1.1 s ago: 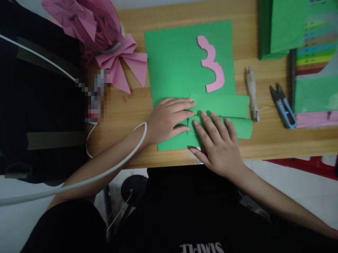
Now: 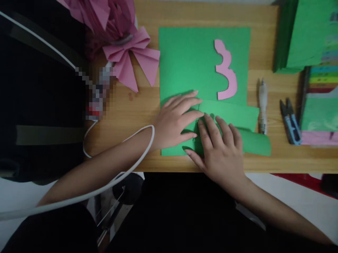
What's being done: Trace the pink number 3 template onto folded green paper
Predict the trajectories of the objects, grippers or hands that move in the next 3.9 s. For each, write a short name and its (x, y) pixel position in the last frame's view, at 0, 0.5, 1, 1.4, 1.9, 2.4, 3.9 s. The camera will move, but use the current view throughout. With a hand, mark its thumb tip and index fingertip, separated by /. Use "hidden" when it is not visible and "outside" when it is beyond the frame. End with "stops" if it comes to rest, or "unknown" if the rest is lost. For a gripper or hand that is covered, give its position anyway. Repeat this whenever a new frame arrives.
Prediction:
left hand: (196, 134)/(203, 117) (196, 134)/(203, 117) (196, 135)/(199, 128) (197, 137)/(200, 125) (197, 136)/(201, 125) (198, 136)/(200, 122) (195, 143)/(199, 123)
right hand: (186, 148)/(198, 119) (184, 150)/(197, 120) (198, 155)/(207, 122) (197, 153)/(207, 122) (194, 155)/(206, 122) (186, 153)/(202, 121) (217, 149)/(247, 124)

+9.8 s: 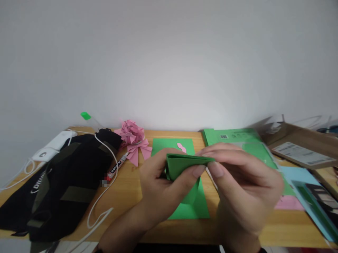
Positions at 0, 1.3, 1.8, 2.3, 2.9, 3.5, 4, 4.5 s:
folded green paper: (187, 174) (189, 180) (189, 179) (190, 180) (190, 180) (190, 181) (183, 184) (188, 187)
left hand: (204, 162)/(194, 164) (185, 163)/(187, 159) (185, 164)/(186, 159) (187, 164)/(189, 159) (186, 163)/(188, 160) (189, 164)/(192, 161) (190, 161)/(196, 164) (191, 162)/(196, 164)

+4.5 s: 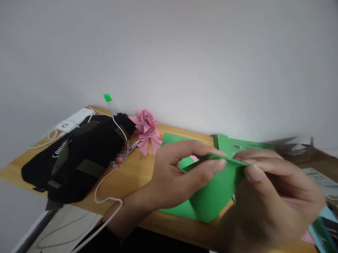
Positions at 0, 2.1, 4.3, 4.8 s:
folded green paper: (215, 187) (208, 163) (226, 193) (220, 193)
left hand: (224, 162)/(230, 166) (210, 166)/(203, 166) (216, 181)/(219, 182) (214, 177)/(210, 180)
right hand: (243, 163)/(249, 165) (226, 170)/(232, 174) unknown

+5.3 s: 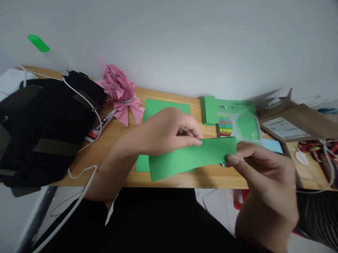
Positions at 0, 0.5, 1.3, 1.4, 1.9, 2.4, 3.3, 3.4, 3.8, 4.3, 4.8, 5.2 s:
folded green paper: (193, 156) (173, 179) (172, 175) (172, 174) (172, 175) (172, 173) (172, 174) (172, 175) (173, 176) (187, 166) (186, 148) (183, 141)
left hand: (196, 143)/(196, 144) (168, 170)/(168, 165) (169, 188)/(173, 173) (168, 187)/(170, 169) (166, 189)/(167, 163) (166, 187)/(165, 162) (165, 188)/(163, 162) (165, 188)/(163, 162) (164, 187)/(164, 162) (174, 168)/(175, 164) (180, 156)/(176, 151) (181, 168)/(175, 157)
right hand: (222, 157)/(228, 163) (189, 190)/(187, 198) (184, 189)/(183, 198) (184, 189)/(184, 198) (185, 191)/(185, 199) (169, 170)/(164, 160) (184, 183)/(183, 173) (187, 186)/(186, 176) (191, 196)/(195, 180) (209, 172)/(204, 169) (194, 126)/(193, 123) (204, 112)/(191, 116)

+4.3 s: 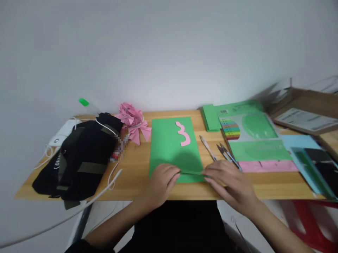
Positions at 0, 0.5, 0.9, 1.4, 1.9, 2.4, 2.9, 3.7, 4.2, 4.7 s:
folded green paper: (190, 172) (189, 156) (184, 150) (183, 153) (184, 156) (179, 165) (180, 167) (180, 161) stops
left hand: (180, 176)/(182, 173) (185, 164)/(182, 161) (184, 174)/(181, 166) (184, 163)/(179, 168) (172, 152)/(186, 160) (185, 169)/(184, 154) (186, 179)/(186, 157) (180, 166)/(173, 151) (176, 169)/(174, 149) (174, 165)/(174, 148)
right hand: (209, 175)/(202, 172) (190, 135)/(191, 132) (196, 121)/(189, 127) (188, 144)/(185, 156) (186, 158)/(187, 145) (183, 165)/(183, 151) (185, 167)/(185, 152) (187, 158)/(184, 150) (187, 139)/(186, 133) (182, 138)/(185, 138)

